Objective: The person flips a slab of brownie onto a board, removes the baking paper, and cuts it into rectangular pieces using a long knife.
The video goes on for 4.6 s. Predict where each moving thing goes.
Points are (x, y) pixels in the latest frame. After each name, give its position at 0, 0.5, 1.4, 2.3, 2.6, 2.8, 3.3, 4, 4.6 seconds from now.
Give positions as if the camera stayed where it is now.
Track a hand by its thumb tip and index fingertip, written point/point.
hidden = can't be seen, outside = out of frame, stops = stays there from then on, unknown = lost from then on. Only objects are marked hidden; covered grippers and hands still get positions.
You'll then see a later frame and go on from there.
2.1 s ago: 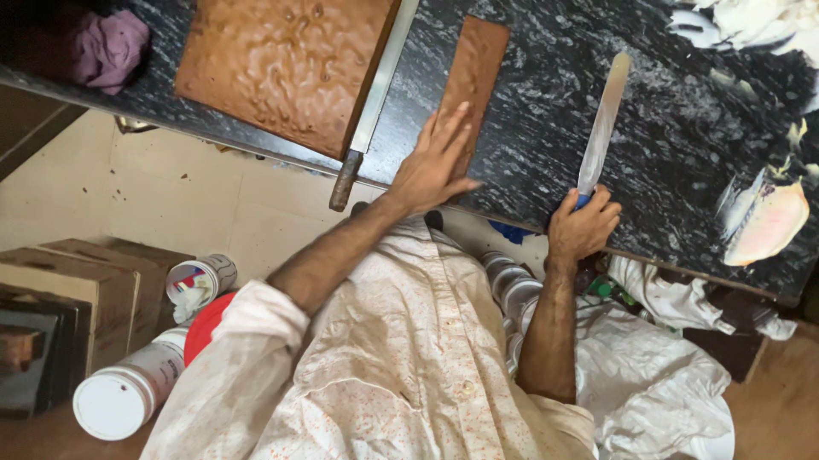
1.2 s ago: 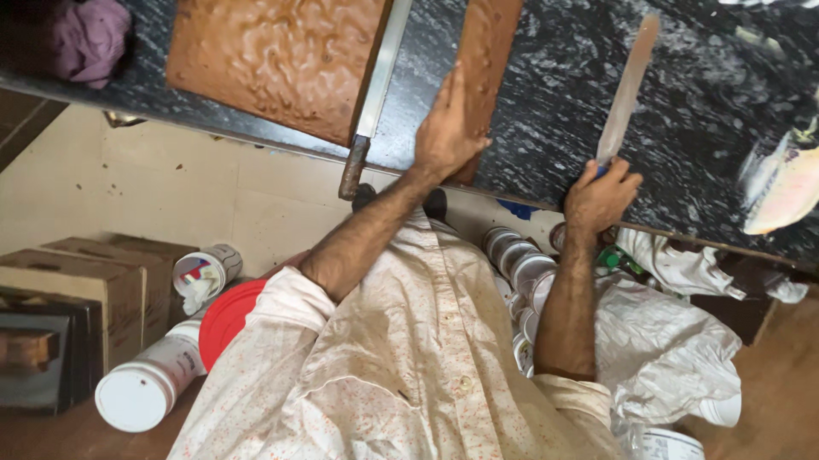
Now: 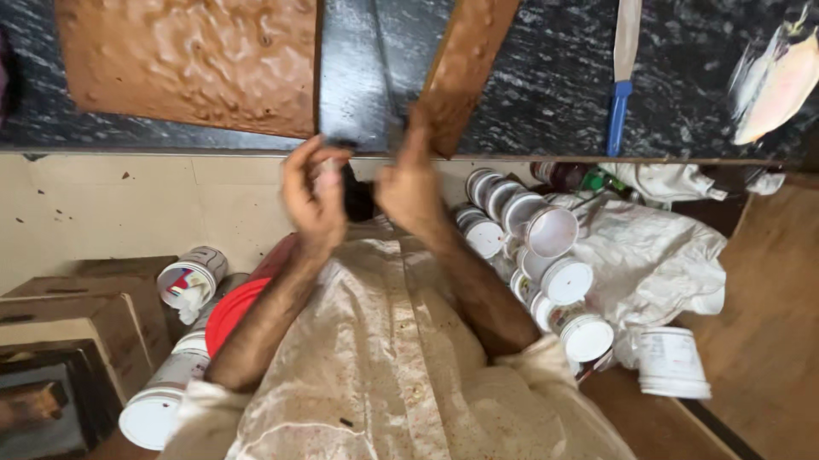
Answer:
long knife with wooden handle: (385, 70) (598, 47) (454, 88) (452, 92) (453, 93) (453, 93) (453, 96) (477, 82) (440, 96)
rectangular brownie piece: (466, 61) (462, 42) (434, 75) (440, 76) (441, 77) (440, 77) (440, 80) (452, 76) (436, 72)
left hand: (335, 167)/(318, 136) (450, 104)/(437, 15) (432, 123)/(426, 69) (423, 105)/(440, 69) (431, 105)/(442, 68) (431, 103)/(440, 69) (430, 106)/(442, 68) (441, 123)/(439, 79) (317, 90)/(343, 81)
right hand: (390, 166)/(418, 103) (538, 189)/(538, 185) (448, 143)/(455, 153) (447, 139)/(452, 149) (447, 139)/(452, 148) (447, 139)/(453, 149) (447, 141)/(452, 150) (467, 133)/(472, 141) (493, 117)/(482, 81)

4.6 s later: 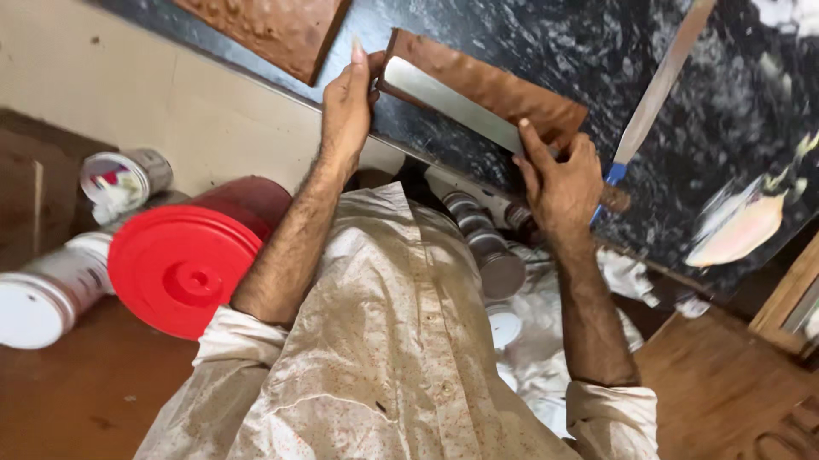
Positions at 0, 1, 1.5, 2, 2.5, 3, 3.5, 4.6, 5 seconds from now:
long knife with wooden handle: (480, 119) (470, 108) (476, 109) (475, 107) (520, 123) (542, 153) (545, 149) (582, 157) (500, 135)
rectangular brownie piece: (484, 89) (476, 86) (492, 89) (487, 94) (484, 98) (468, 102) (463, 105) (486, 113) (488, 109)
left hand: (357, 52)/(387, 54) (379, 68)/(370, 70) (374, 73)/(363, 84) unknown
right hand: (518, 158)/(525, 121) (514, 145)/(490, 126) (526, 139)/(486, 120) (524, 138)/(488, 123) (574, 163)/(542, 144) (587, 188)/(563, 174) (570, 183)/(572, 169) (554, 200)/(559, 165) (461, 195)/(469, 188)

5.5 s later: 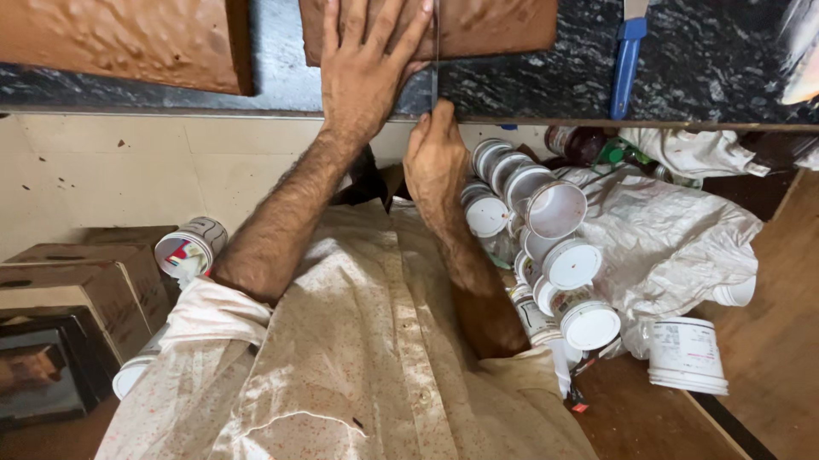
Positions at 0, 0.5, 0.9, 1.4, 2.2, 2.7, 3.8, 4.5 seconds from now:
long knife with wooden handle: (436, 45) (439, 60) (438, 63) stops
rectangular brownie piece: (429, 26) (432, 42) (428, 46) (397, 52) (390, 54) (395, 51) (406, 49) (405, 50)
left hand: (421, 66)/(424, 7) (422, 66)/(421, 16) (418, 82)/(423, 36) (413, 78)/(421, 35) (419, 70)/(420, 32) stops

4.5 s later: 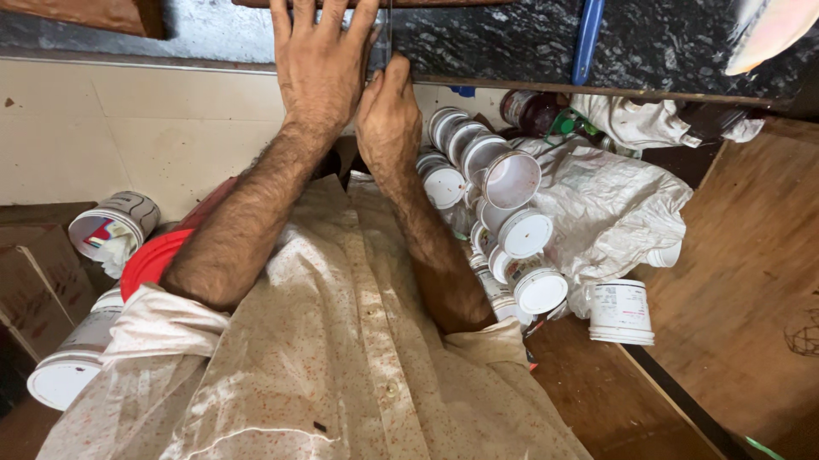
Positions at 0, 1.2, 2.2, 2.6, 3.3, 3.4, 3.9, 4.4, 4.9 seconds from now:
long knife with wooden handle: (389, 26) (395, 33) outside outside stops
rectangular brownie piece: (352, 4) hidden outside outside outside outside outside outside outside
rectangular brownie piece: hidden hidden outside (433, 7) outside outside outside outside outside
left hand: (368, 27)/outside (370, 29)/outside outside outside (347, 59)/outside (356, 52)/outside (373, 72)/outside (403, 83)/outside outside
right hand: (375, 74)/(389, 58) (384, 113)/(395, 105) (492, 100)/(519, 66) (424, 53)/(450, 31) (442, 51)/outside (446, 50)/outside (439, 52)/outside (437, 62)/outside (458, 17)/outside

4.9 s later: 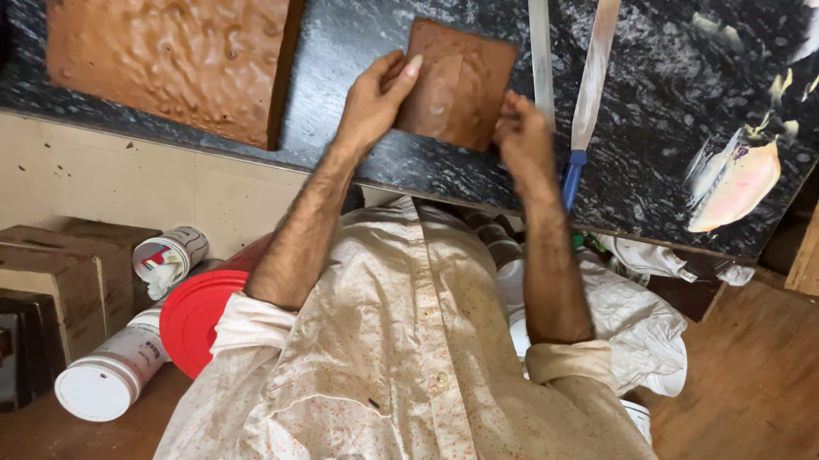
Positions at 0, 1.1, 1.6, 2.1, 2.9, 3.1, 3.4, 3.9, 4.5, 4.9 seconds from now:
rectangular brownie piece: (433, 78) (438, 77) (435, 84) (422, 83) (403, 117) (403, 116) (410, 117) (408, 118) stops
rectangular brownie piece: (482, 93) (433, 133) (428, 138) (455, 125) (461, 125) (461, 125) (463, 124) (460, 124) (447, 131) (448, 133)
left hand: (413, 64)/(397, 49) (474, 149)/(484, 80) (475, 132)/(473, 65) (418, 49)/(403, 50) (363, 121)/(342, 92) (372, 112)/(352, 87) (394, 110)/(382, 91) (400, 113)/(382, 92) (369, 124)/(351, 78) (407, 186)/(411, 95)
right hand: (495, 126)/(494, 97) (491, 199)/(500, 176) (453, 210)/(448, 191) (449, 162)/(457, 143) (510, 155)/(515, 130) (500, 147)/(505, 125) (478, 135)/(484, 118) (467, 135)/(474, 113) (480, 152)/(476, 131) (434, 189)/(452, 121)

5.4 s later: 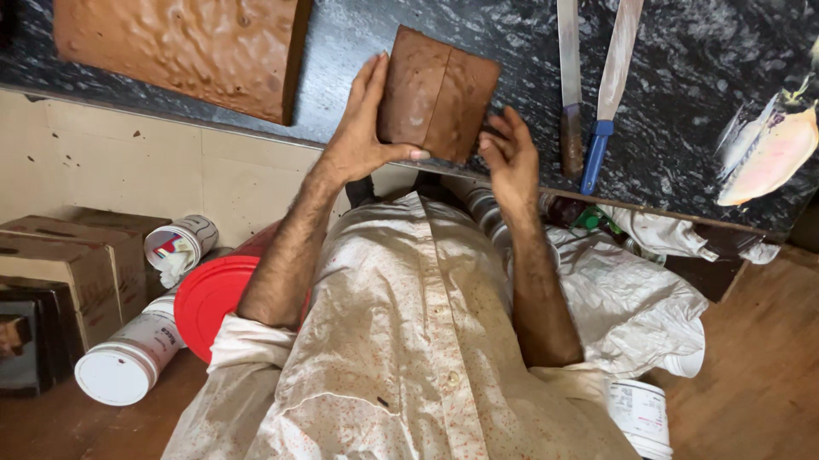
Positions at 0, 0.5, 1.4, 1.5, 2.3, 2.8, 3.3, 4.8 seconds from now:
long knife with wooden handle: (569, 57) (569, 57) (569, 57) (569, 57) (569, 57) (569, 57) (520, 91) (507, 116)
rectangular brownie piece: (415, 88) (418, 96) (417, 79) (415, 71) (439, 50) (428, 51) (424, 70) (442, 95)
rectangular brownie piece: (462, 106) (470, 112) (462, 101) (461, 96) (429, 109) (419, 110) (415, 123) (431, 145)
left hand: (424, 166)/(386, 53) (422, 188)/(439, 79) (423, 102)/(370, 60) (429, 104)/(371, 52) (472, 79)/(449, 15) (472, 137)/(467, 53) (468, 127)/(469, 47) (445, 143)/(445, 71)
right hand: (479, 144)/(503, 106) (469, 132)/(464, 88) (469, 155)/(470, 116) (465, 151)/(464, 110) (484, 154)/(481, 127) (505, 137)/(527, 100) (515, 173)/(537, 136) (496, 186)/(521, 159)

